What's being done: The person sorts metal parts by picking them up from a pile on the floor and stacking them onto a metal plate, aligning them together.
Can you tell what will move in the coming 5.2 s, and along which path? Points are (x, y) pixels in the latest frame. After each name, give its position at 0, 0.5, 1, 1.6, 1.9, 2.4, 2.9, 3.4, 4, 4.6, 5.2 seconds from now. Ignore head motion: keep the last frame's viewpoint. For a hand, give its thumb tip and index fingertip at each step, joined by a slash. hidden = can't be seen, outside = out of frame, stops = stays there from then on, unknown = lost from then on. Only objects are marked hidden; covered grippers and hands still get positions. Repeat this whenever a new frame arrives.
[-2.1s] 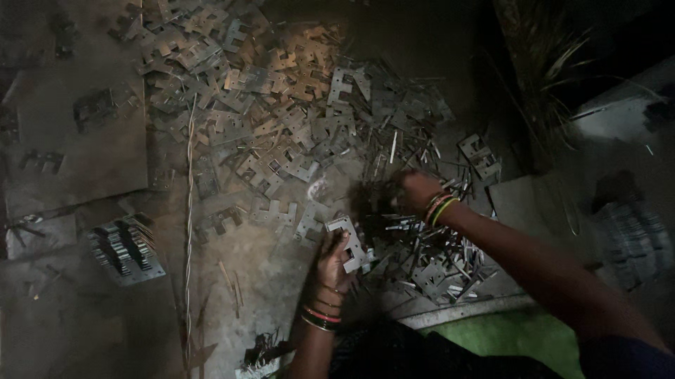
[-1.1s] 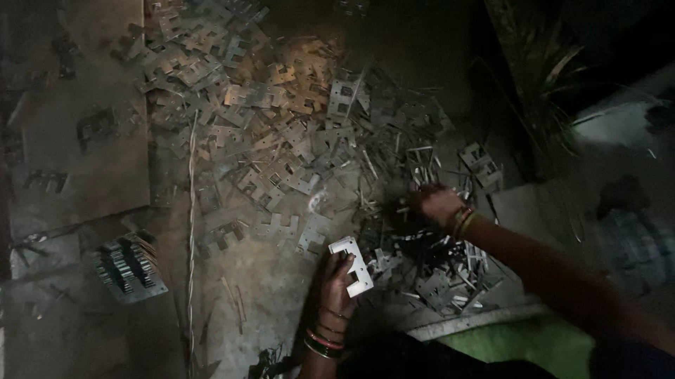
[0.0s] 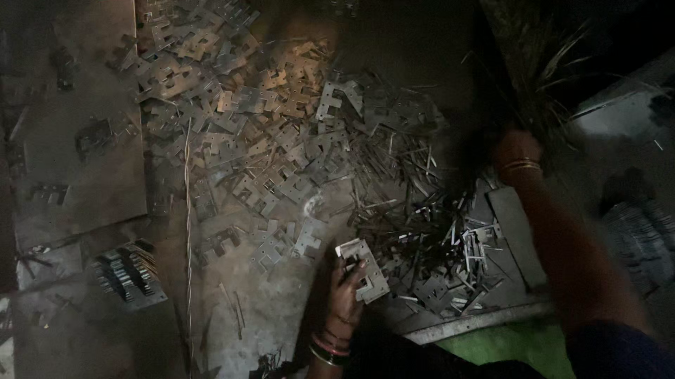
bunch of E-shaped metal plates: (363, 270) (349, 286) (345, 287) (341, 289) (344, 284) (356, 267) (341, 286) (342, 276) (345, 280) (349, 284) (339, 289)
left hand: (361, 265)/(355, 250) (345, 280)/(339, 266) (339, 280)/(335, 267) (336, 285)/(335, 272) (340, 279)/(337, 263) (331, 256)/(347, 245) (322, 277)/(320, 265) (317, 265)/(338, 256) (323, 273)/(335, 260) (326, 268)/(343, 260) (324, 275)/(335, 270)
right hand: (499, 147)/(507, 153) (440, 168)/(424, 148) (434, 200)/(427, 193) (368, 193)/(344, 199) (428, 214)/(411, 207) (394, 226)/(380, 207) (418, 127)/(428, 110) (434, 179)/(436, 172) (387, 200)/(389, 198) (428, 185)/(420, 179) (413, 135)/(418, 132)

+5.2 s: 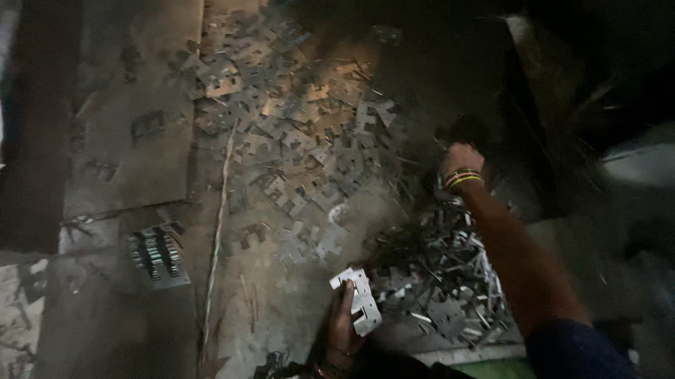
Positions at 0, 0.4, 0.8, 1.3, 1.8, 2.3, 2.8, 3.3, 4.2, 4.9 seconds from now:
bunch of E-shaped metal plates: (359, 300) (354, 297) (360, 295) (350, 296) (339, 302) (340, 289) (336, 284) (322, 294) (342, 301) (340, 295)
heap of thin metal strips: (448, 268) (448, 268) (458, 282) (427, 283) stops
left hand: (347, 284)/(357, 281) (351, 291)/(345, 272) (346, 277)/(362, 275) (336, 281)/(357, 282) (323, 286)/(345, 280) (324, 281)/(340, 269) (299, 268)/(330, 259) (302, 283)/(327, 278) (315, 278)/(345, 281) (309, 286)/(344, 278)
right hand: (448, 160)/(452, 158) (426, 195)/(411, 198) (450, 234)/(448, 230) (386, 177)/(375, 151) (421, 215)/(414, 202) (356, 224)/(352, 215) (362, 279)/(350, 270) (357, 188)/(346, 172) (386, 214)/(378, 197) (377, 212)/(358, 201)

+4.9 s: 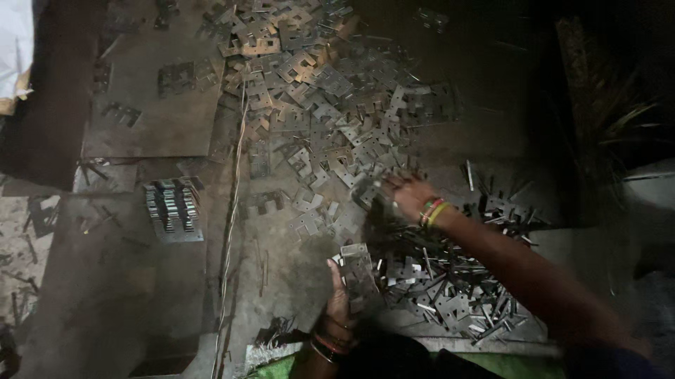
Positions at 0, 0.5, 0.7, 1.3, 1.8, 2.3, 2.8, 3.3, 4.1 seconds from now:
bunch of E-shaped metal plates: (359, 276) (358, 275) (363, 276) (358, 276) (369, 278) (349, 262) (336, 265) (363, 262) (360, 287)
left hand: (329, 264)/(364, 261) (325, 255)/(333, 248) (331, 256)/(355, 250) (330, 260)/(356, 257) (340, 266)/(367, 262) (317, 258)/(337, 252) (317, 256)/(332, 252) (328, 255)/(337, 250) (335, 269)/(360, 261)
right hand: (400, 200)/(382, 187) (416, 215)/(394, 211) (395, 216)/(380, 199) (454, 227)/(429, 204) (410, 226)/(412, 222) (451, 98)/(486, 86) (424, 73)/(440, 66) (405, 128)/(412, 105) (439, 199)/(446, 197)

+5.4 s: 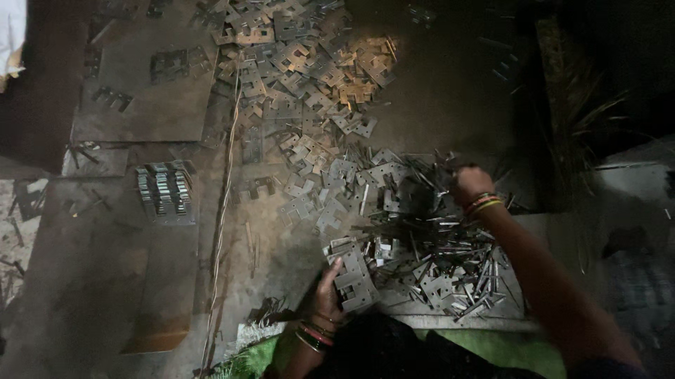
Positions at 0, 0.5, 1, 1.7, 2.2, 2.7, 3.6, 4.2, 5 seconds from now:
bunch of E-shaped metal plates: (352, 275) (353, 273) (350, 263) (349, 265) (345, 275) (348, 273) (350, 272) (330, 272) (314, 268)
gray E-shaped metal plate: (401, 196) (401, 196) (376, 203) (379, 232) hidden hidden hidden hidden hidden
left hand: (336, 260)/(348, 255) (344, 256)/(356, 255) (326, 249)/(349, 247) (333, 257)/(349, 249) (333, 262)/(349, 264) (342, 259)/(352, 264) (337, 267)/(349, 264) (318, 261)/(331, 257) (309, 264)/(322, 255)
right hand: (457, 184)/(461, 188) (423, 201)/(426, 199) (401, 216)/(389, 207) (398, 218)/(387, 200) (409, 180)/(411, 179) (404, 197)/(413, 184) (396, 180)/(407, 153) (387, 177)/(403, 164) (350, 150)/(334, 136)

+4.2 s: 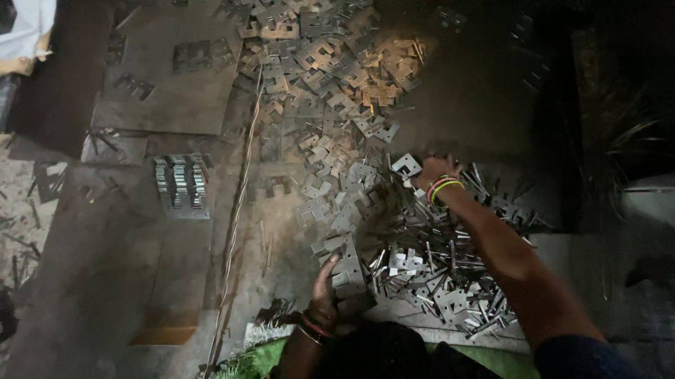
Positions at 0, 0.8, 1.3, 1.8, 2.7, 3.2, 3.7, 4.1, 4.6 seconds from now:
bunch of E-shaped metal plates: (345, 274) (329, 267) (331, 266) (345, 264) (372, 271) (366, 263) (366, 257) (344, 268) (336, 255)
gray E-shaped metal plate: hidden hidden hidden hidden hidden (457, 198) (380, 246) hidden hidden
left hand: (334, 261)/(347, 258) (324, 262)/(337, 254) (324, 261)/(335, 256) (334, 261)/(347, 251) (363, 263)/(370, 254) (365, 257)/(374, 257) (350, 247)/(362, 242) (334, 256)/(343, 248) (328, 252)/(339, 246)
right hand: (411, 184)/(429, 172) (378, 153)/(363, 137) (402, 175)/(396, 158) (474, 209)/(466, 200) (472, 218)/(472, 204) (476, 207)/(482, 206) (425, 229)/(418, 210) (392, 223)/(386, 205) (360, 205)/(355, 187)

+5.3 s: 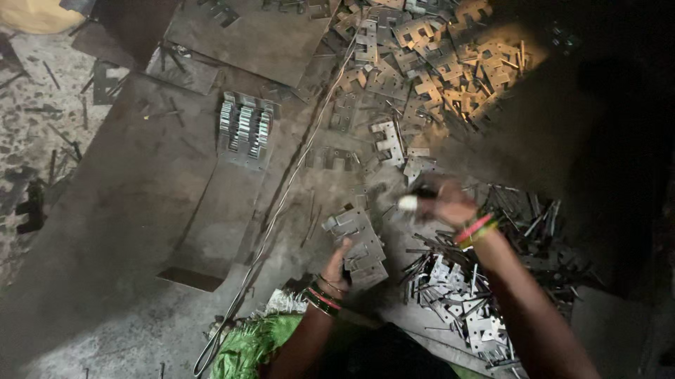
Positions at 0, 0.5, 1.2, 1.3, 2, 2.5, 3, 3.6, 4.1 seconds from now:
bunch of E-shaped metal plates: (358, 247) (357, 250) (361, 247) (362, 249) (355, 255) (357, 253) (332, 247) (213, 202) (202, 220)
gray E-shaped metal plate: hidden hidden hidden hidden (448, 200) (450, 187) (354, 227) hidden hidden
left hand: (347, 241)/(360, 237) (352, 244)/(365, 239) (346, 239)/(363, 237) (344, 239)/(363, 240) (350, 246)/(361, 240) (343, 242)/(359, 240) (319, 241)/(335, 233) (228, 215)/(215, 185) (224, 213)/(211, 195)
right hand: (412, 200)/(411, 188) (436, 193)/(439, 182) (436, 216)/(434, 206) (434, 226)/(425, 211) (469, 217)/(474, 211) (450, 201)/(453, 192) (366, 232)/(358, 214) (242, 218)/(252, 163) (221, 234)/(209, 184)

